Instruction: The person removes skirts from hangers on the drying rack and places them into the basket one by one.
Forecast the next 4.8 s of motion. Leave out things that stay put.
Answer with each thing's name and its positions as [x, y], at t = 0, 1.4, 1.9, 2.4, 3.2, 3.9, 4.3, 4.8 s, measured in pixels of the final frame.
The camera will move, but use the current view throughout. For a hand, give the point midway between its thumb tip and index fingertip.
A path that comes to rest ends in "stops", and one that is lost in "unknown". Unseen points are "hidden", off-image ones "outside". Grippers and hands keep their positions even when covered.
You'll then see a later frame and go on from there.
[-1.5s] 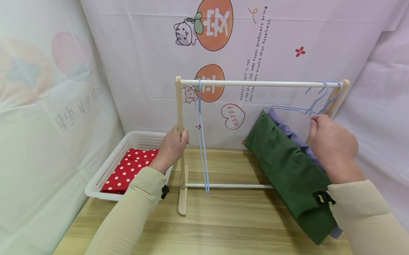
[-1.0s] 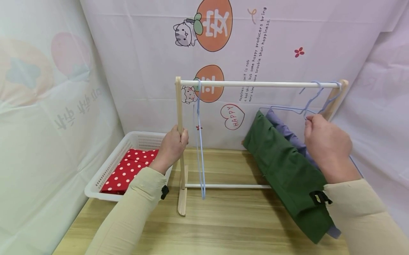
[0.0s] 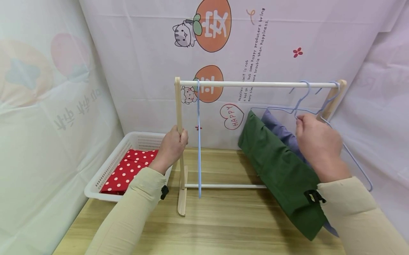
green skirt: [284, 174] [277, 171] [268, 169] [261, 170] [247, 167] [239, 170] [238, 171] [234, 174]
light blue wire hanger: [295, 116] [286, 116] [277, 117] [269, 119] [256, 123] [246, 125] [243, 125] [238, 126]
right hand: [302, 119] [291, 113] [279, 116] [271, 116] [257, 116] [247, 117] [243, 115] [240, 117]

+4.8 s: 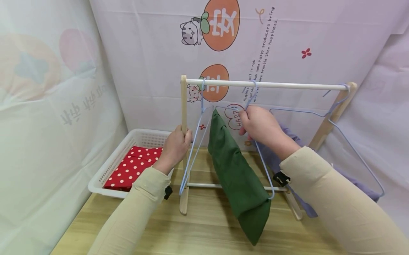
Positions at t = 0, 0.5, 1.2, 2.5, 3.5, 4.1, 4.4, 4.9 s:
green skirt: [238, 175] [235, 175] [236, 174] [236, 173] [233, 171] [232, 170] stops
left hand: [193, 133] [194, 134] [187, 142] [217, 170] [216, 166] [209, 159] [209, 157] [205, 157]

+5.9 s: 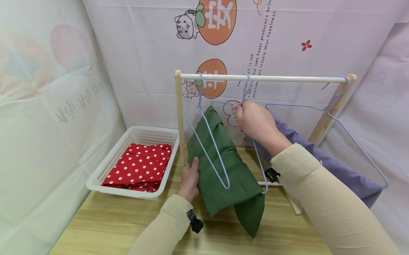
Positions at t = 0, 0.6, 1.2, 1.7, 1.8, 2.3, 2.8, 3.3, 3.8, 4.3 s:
green skirt: [224, 169] [225, 168] [226, 169] [228, 169] [228, 169] [227, 172] [225, 173] [223, 176] [220, 178] [217, 180]
light blue wire hanger: [240, 123] [242, 123] [245, 123] stops
left hand: [200, 157] [200, 158] [200, 162] [200, 165] [200, 166] [198, 169] [196, 172] [191, 178] [185, 178] [178, 177]
right hand: [243, 112] [245, 111] [248, 111] [252, 111] stops

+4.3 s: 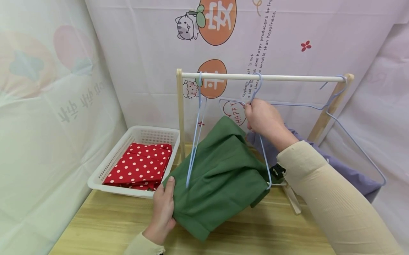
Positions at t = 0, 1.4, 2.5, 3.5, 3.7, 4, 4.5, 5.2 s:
green skirt: [217, 178] [203, 180] [188, 197] [166, 211] [163, 210] [163, 207] [161, 204] [158, 203]
left hand: [178, 176] [152, 172] [135, 171] [133, 169] [134, 169] [136, 168] [136, 163] [136, 156]

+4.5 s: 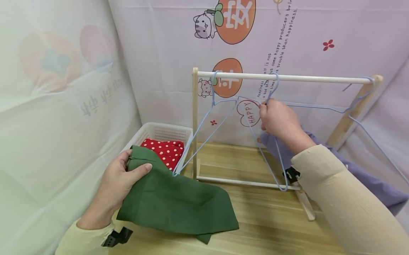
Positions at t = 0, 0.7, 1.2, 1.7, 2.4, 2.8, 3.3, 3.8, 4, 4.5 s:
green skirt: [176, 200] [174, 200] [172, 199] [175, 201] [169, 196] [156, 176] [143, 164] [135, 170] [126, 174] [120, 163]
left hand: [152, 159] [154, 153] [156, 153] [154, 154] [143, 135] [137, 118] [136, 103] [147, 97] [147, 111] [127, 111]

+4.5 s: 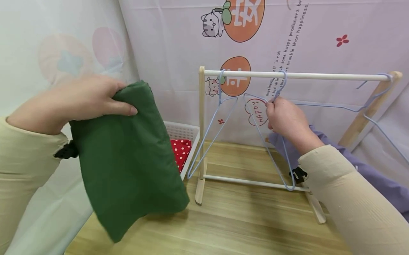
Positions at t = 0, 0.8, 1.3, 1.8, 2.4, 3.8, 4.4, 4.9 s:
green skirt: [128, 159] [132, 145] [131, 119] [149, 116] [174, 108] [178, 120] [170, 128] [162, 135]
left hand: [135, 110] [133, 90] [122, 71] [135, 55] [161, 49] [166, 71] [149, 85] [134, 97]

